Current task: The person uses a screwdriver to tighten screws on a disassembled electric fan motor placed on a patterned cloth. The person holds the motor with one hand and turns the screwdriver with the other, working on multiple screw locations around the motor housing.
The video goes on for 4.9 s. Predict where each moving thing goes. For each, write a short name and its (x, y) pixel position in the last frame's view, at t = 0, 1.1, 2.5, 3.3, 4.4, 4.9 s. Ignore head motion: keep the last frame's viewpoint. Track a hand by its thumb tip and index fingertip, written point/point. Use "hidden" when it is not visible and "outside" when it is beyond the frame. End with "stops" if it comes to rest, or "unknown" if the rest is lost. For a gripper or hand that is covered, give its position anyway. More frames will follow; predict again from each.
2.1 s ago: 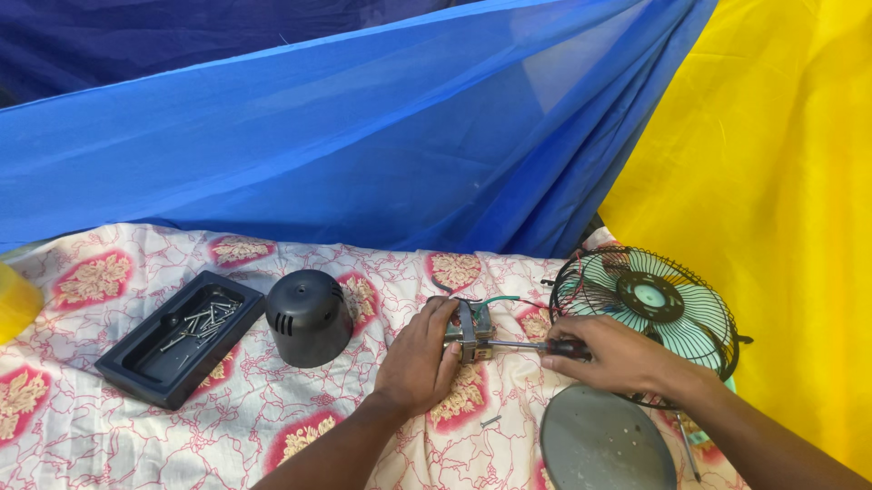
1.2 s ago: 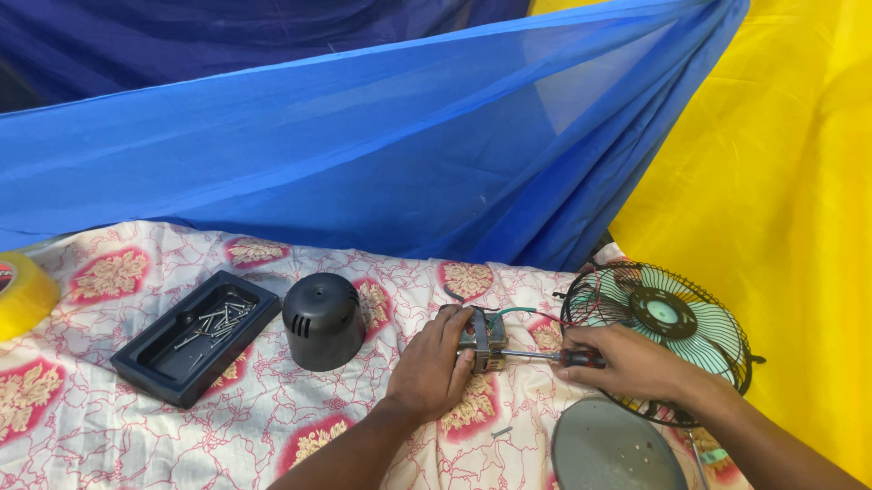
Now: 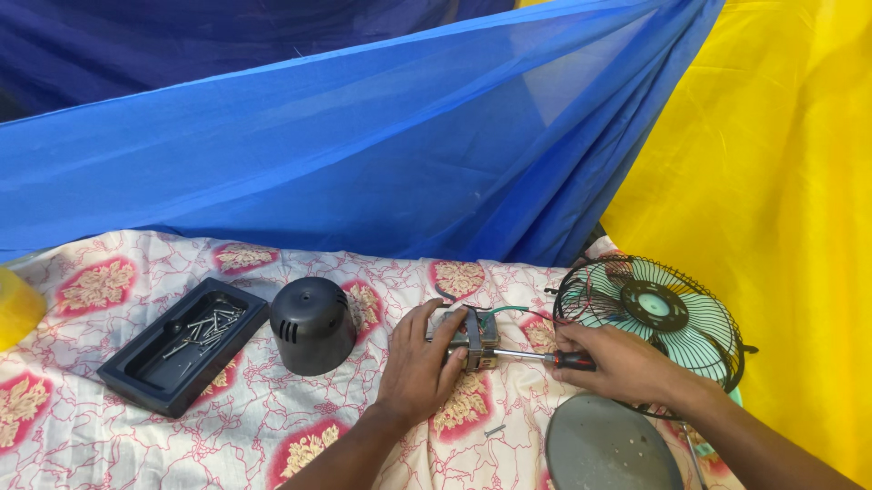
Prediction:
left hand: (462, 352)/(459, 309) (466, 351)/(461, 341) (469, 357)/(466, 345) (464, 357)/(459, 347) (466, 353)/(460, 339) (465, 353)/(461, 337)
right hand: (552, 377)/(555, 338) (560, 369)/(575, 359) (568, 375)/(566, 343) (565, 370)/(567, 356) (576, 363)/(574, 345) (571, 364)/(579, 350)

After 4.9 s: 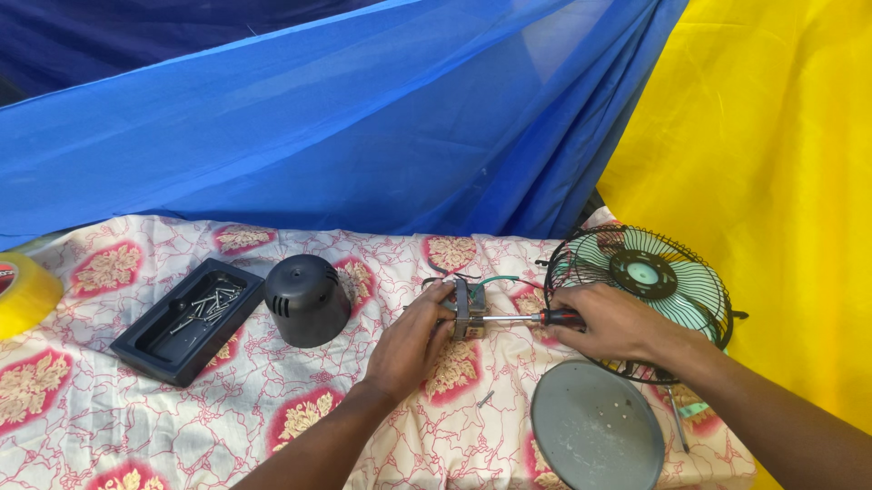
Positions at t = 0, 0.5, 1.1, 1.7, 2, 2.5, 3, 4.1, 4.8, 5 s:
right hand: (555, 336)/(566, 323) (560, 340)/(567, 320) (562, 341)/(568, 319) (555, 344)/(560, 323) (543, 348)/(560, 320) (548, 337)/(548, 328) (538, 347)/(551, 319) (551, 350)/(565, 328) (542, 352)/(553, 326) (542, 346)/(556, 325)

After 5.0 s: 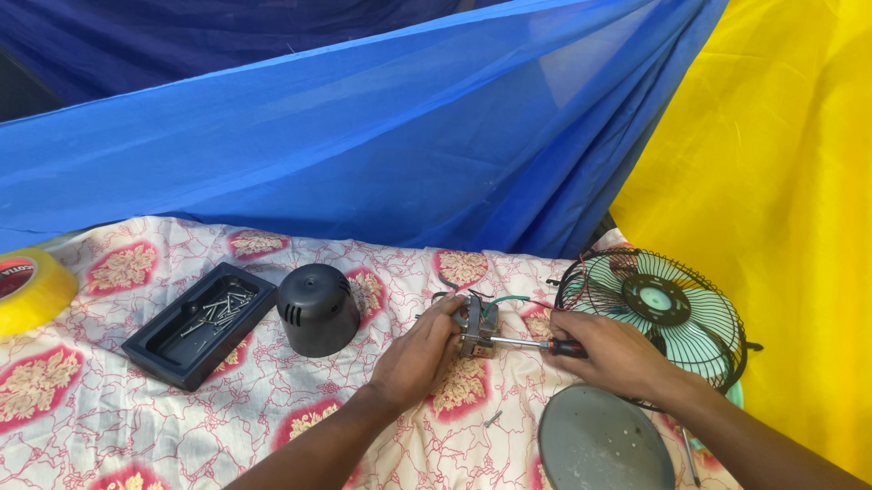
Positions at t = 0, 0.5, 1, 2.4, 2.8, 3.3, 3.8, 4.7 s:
black and red handled screwdriver: (541, 344) (527, 338) (513, 324) (430, 321) (430, 313) (479, 318) (538, 321) (573, 317)
metal fan motor with wires: (474, 325) (477, 324) (486, 321) (463, 313) (463, 313) (463, 313) (472, 322) (492, 346)
left hand: (458, 337)/(452, 331) (470, 342)/(461, 325) (488, 339)/(482, 331) (412, 321)/(411, 318) (238, 319)/(228, 321) (232, 277)/(224, 285) (456, 309)/(445, 292) (503, 380)/(470, 306)
right hand: (550, 360)/(565, 340) (520, 364)/(534, 355) (506, 342)/(512, 323) (431, 340)/(437, 333) (426, 328)/(437, 324) (471, 329)/(480, 321) (530, 340)/(545, 344) (567, 336)/(575, 339)

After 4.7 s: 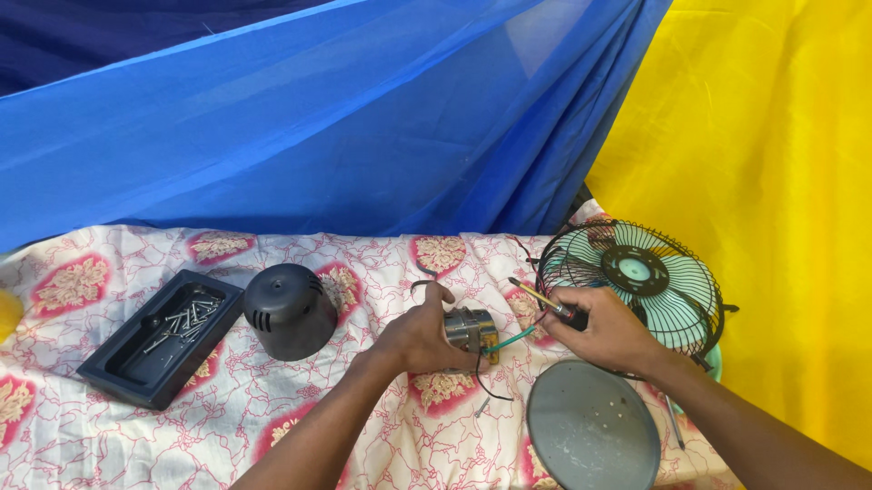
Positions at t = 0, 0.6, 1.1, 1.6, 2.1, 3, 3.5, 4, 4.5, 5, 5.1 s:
black and red handled screwdriver: (548, 302) (539, 287) (525, 334) (525, 316) (513, 324) (515, 325) (513, 319) (513, 319) (516, 318) (511, 325) (509, 327)
metal fan motor with wires: (470, 338) (448, 312) stops
left hand: (483, 372)/(444, 299) (450, 352)/(437, 278) (457, 347)/(432, 275) (456, 343)/(435, 274) (455, 340)/(436, 277) (456, 338)/(438, 278) (460, 339)/(440, 279) (460, 340)/(439, 280) stops
right hand: (543, 322)/(552, 324) (535, 300)/(543, 297) (529, 327)/(496, 317) (545, 332)/(526, 310) (528, 338)/(509, 315) (530, 337)/(511, 320) (523, 324)/(507, 326) (524, 323)/(506, 325) (527, 326)/(507, 323) (525, 340)/(514, 315) (519, 339)/(519, 327)

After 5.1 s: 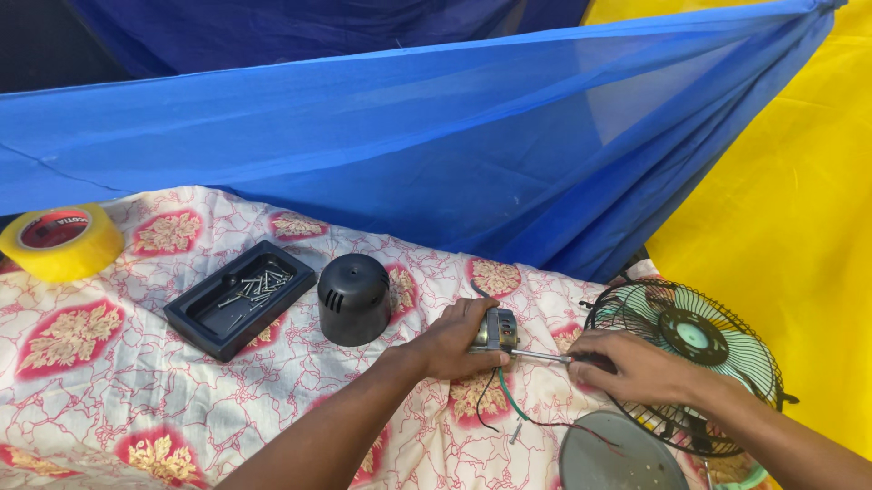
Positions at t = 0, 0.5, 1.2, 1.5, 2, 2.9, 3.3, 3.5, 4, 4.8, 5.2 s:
left hand: (505, 366)/(495, 299) (500, 360)/(495, 308) (502, 360)/(494, 307) (500, 363)/(495, 305) (489, 357)/(494, 302) (487, 356)/(490, 301) (488, 351)/(490, 301) (487, 349)/(489, 301) (487, 350)/(491, 296) (489, 351)/(489, 305) (481, 348)/(484, 304)
right hand: (572, 371)/(570, 361) (568, 373)/(562, 360) (575, 363)/(579, 356) (571, 369)/(578, 360) (581, 376)/(582, 370) (586, 378)/(593, 371) (583, 387)/(594, 376) (584, 372)/(587, 369) (579, 386)/(596, 370) (579, 384)/(588, 368) (584, 376)/(582, 371)

